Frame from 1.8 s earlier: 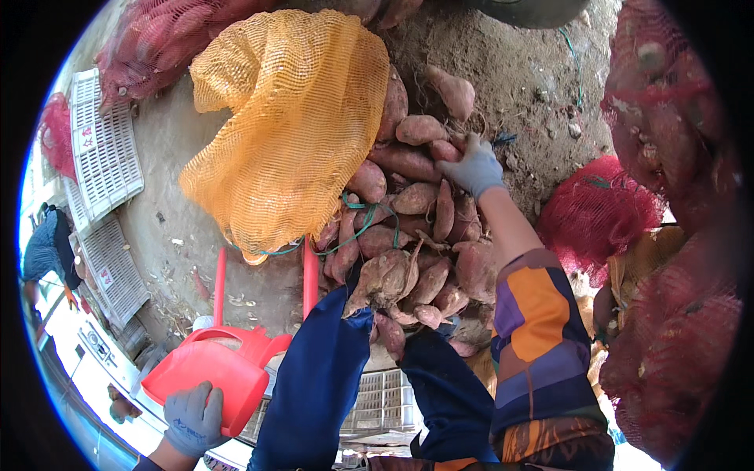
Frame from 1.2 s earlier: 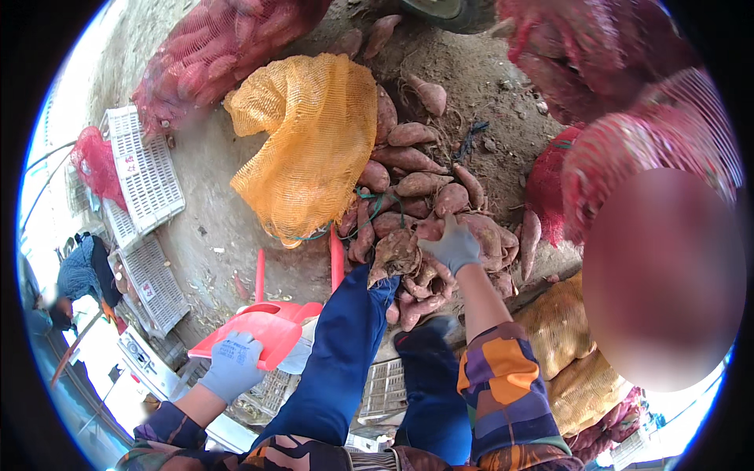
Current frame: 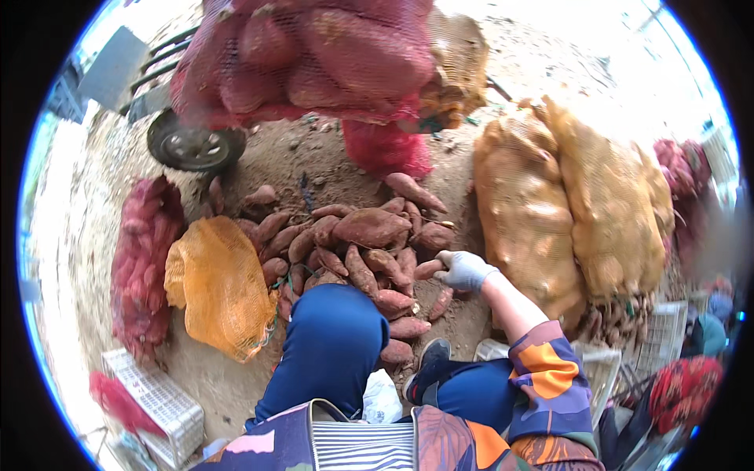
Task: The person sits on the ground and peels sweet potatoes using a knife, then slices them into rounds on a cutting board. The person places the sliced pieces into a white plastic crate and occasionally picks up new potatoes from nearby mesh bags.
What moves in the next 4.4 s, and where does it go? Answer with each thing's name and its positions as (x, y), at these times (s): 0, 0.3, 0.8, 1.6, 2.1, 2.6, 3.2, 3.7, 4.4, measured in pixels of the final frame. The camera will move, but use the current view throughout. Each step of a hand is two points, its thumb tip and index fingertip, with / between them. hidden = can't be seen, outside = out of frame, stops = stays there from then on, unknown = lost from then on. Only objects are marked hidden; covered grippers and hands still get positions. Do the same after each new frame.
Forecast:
cleaver with wooden handle: hidden hidden (567, 463) (536, 428) (532, 407) (528, 420) (519, 409) (526, 389) (523, 397)
small sweet potato: (429, 268) (560, 293) (546, 410) (526, 391) (528, 394) (531, 389) (531, 388) (538, 404) hidden
left hand: (237, 439)/(229, 430) (191, 370)/(191, 348) (526, 426)/(558, 398) (516, 397)/(518, 385) (520, 401)/(522, 388) (537, 395)/(536, 380) (535, 392)/(541, 378) (546, 412)/(530, 405) (358, 156)/(357, 158)
right hand: (435, 275)/(438, 267) (549, 292)/(549, 293) (536, 445)/(539, 429) (511, 447)/(513, 449) (517, 426)/(518, 428) (509, 444)/(508, 447) (510, 438)/(512, 441) (523, 426)/(536, 426) outside

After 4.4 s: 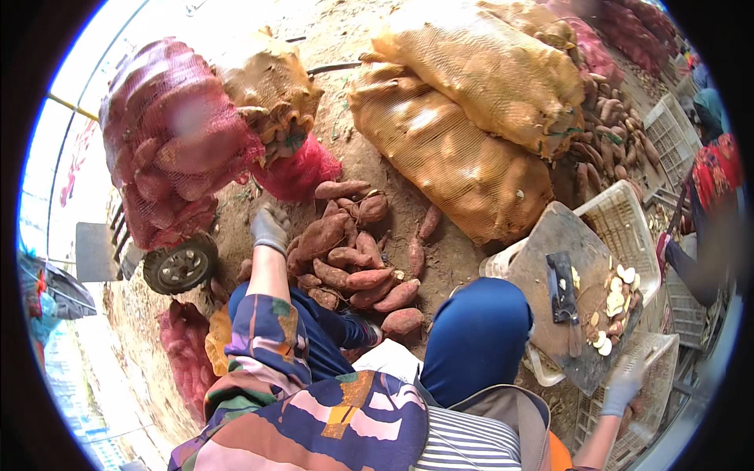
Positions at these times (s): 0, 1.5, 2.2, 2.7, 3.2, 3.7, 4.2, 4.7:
cleaver with wooden handle: (563, 294) (594, 312) (562, 296) (554, 276) (563, 296) (571, 295) (577, 280) (591, 309)
tapered sweet potato: hidden (546, 288) (541, 290) (544, 289) (547, 277) (550, 269) (558, 266) (661, 387)
left hand: (275, 196)/(278, 198) (537, 305)/(528, 276) (527, 309)/(521, 283) (527, 300)/(525, 279) (549, 292)/(553, 284) (540, 288)/(538, 262) (554, 286)/(540, 266) (535, 158)/(561, 186)
right hand: (626, 360)/(645, 351) (589, 345)/(590, 347) (573, 328)/(575, 330) (558, 310)/(559, 313) (561, 327)/(559, 333) (575, 326)/(575, 331) (572, 304)/(578, 307) (666, 379)/(666, 365)

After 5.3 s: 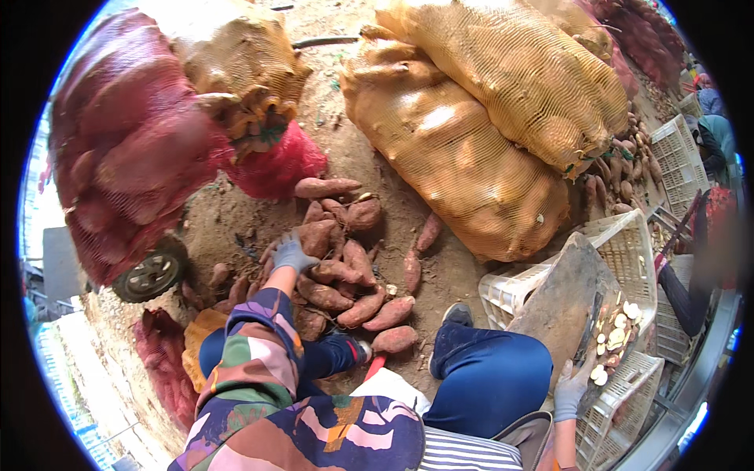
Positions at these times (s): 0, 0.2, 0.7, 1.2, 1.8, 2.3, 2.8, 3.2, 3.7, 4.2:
cleaver with wooden handle: (587, 332) (587, 332) (582, 328) (610, 339) (603, 344) (594, 301) (587, 364) (587, 338) (590, 338) (594, 339)
large thick sweet potato: (309, 240) (312, 241) (324, 205) (560, 290) (549, 309) (540, 307) (557, 311) (552, 317) (557, 309) (572, 312)
left hand: (318, 262)/(292, 225) (318, 261)/(299, 220) (332, 217)/(326, 190) (572, 331)/(582, 280) (576, 341)/(572, 299) (582, 309)/(562, 269) (554, 344)/(575, 299) (560, 343)/(572, 309) (565, 335)/(569, 298) (599, 322)/(581, 300)
right hand: (571, 364)/(594, 350) (572, 373)/(590, 354) (570, 364)/(580, 353) (594, 365)/(598, 364) (592, 376)/(591, 376) (583, 328)/(582, 328) (569, 399)/(571, 402) (576, 379)/(576, 373) (574, 336)/(572, 332) (583, 366)/(589, 331)

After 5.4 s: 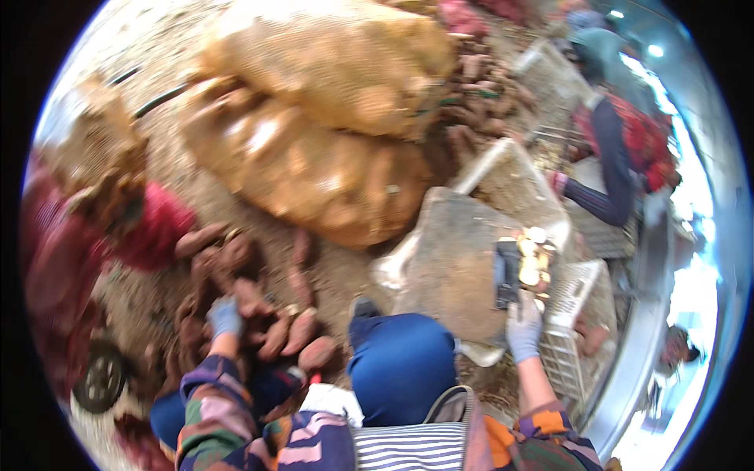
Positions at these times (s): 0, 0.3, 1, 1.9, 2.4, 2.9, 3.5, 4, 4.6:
cleaver with wooden handle: (508, 276) (508, 276) (509, 283) (491, 271) (504, 278) (485, 260) (500, 277) stops
long knobbly sweet potato: (224, 304) (225, 282) (444, 263) (456, 287) (460, 288) (460, 285) (508, 294) (492, 290) (484, 321)
left hand: (238, 308)/(236, 302) (237, 295)/(226, 286) (471, 278)/(462, 267) (466, 300)/(456, 258) (455, 304)/(442, 272) (464, 291)/(454, 264) (511, 313)/(508, 277) (500, 296)/(490, 247) (483, 346)/(482, 312)
right hand: (512, 308)/(523, 292) (511, 312)/(525, 297) (510, 325)/(516, 323) (492, 309)/(496, 309) (512, 316)/(515, 315) (492, 287)/(493, 289) (509, 322)/(505, 298) (476, 324)/(480, 308) (482, 340)/(496, 321)

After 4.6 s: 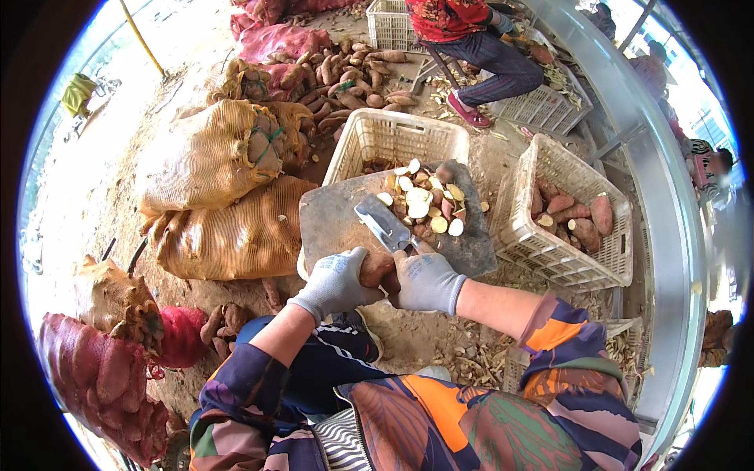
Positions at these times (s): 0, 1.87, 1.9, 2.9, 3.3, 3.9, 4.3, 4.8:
cleaver with wooden handle: (385, 225) (385, 225) (385, 225) (384, 229) (366, 246) (386, 217) (375, 246) (359, 221)
plump oblong sweet potato: hidden (269, 346) (270, 345) (337, 249) (335, 249) (332, 240) (336, 250) (335, 250)
left hand: (381, 293)/(363, 265) (282, 343)/(263, 350) (282, 343)/(262, 349) (337, 261)/(329, 245) (335, 262)/(323, 252) (327, 237)/(322, 229) (327, 255)/(324, 251) (334, 261)/(322, 245)
right hand: (394, 288)/(403, 264) (459, 234)/(457, 216) (460, 235)/(458, 216) (404, 263)/(411, 252) (387, 276)/(396, 273) (394, 255)/(403, 254) (394, 277)/(402, 274) (376, 247)/(383, 244)

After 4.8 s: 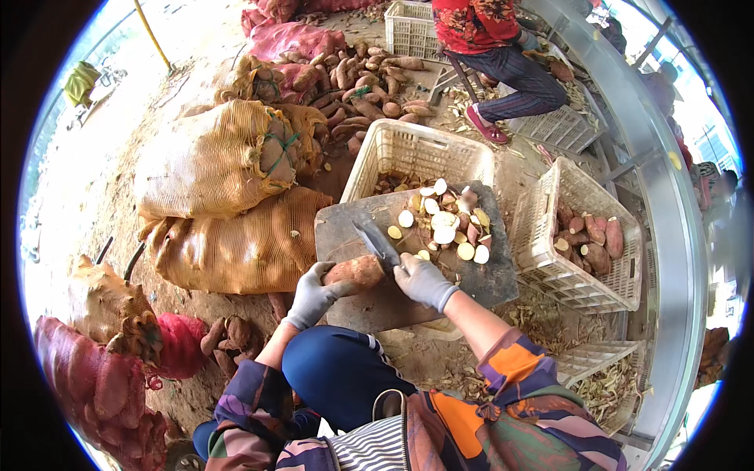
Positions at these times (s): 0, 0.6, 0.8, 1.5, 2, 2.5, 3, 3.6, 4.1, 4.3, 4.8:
cleaver with wooden handle: (377, 243) (383, 259) (383, 259) (383, 259) (391, 267) (410, 274) (379, 257) (372, 259) (402, 267) (395, 249) (366, 227)
plump oblong sweet potato: (353, 274) (521, 206) hidden hidden hidden hidden hidden hidden hidden hidden hidden
slender sweet potato: (273, 306) (273, 306) (273, 306) (276, 304) (248, 317) (351, 271) (349, 270) (345, 275) (351, 264) (350, 257) (347, 259)
left hand: (354, 287)/(338, 268) (217, 291)/(232, 279) (180, 359)/(185, 358) (301, 313)/(291, 312) (278, 337)/(275, 332) (347, 292)/(342, 281) (341, 291)/(334, 281) (333, 292)/(327, 281) (362, 273)/(350, 242) (355, 274)/(339, 265) (356, 271)/(345, 261)
right hand: (396, 272)/(403, 268) (502, 216)/(514, 189) (529, 219)/(542, 195) (451, 277)/(453, 250) (434, 290)/(437, 282) (444, 287)/(451, 280) (409, 282)/(414, 278) (402, 287)/(403, 283) (417, 298)/(426, 297) (418, 281)/(425, 279) (387, 257)/(395, 252)

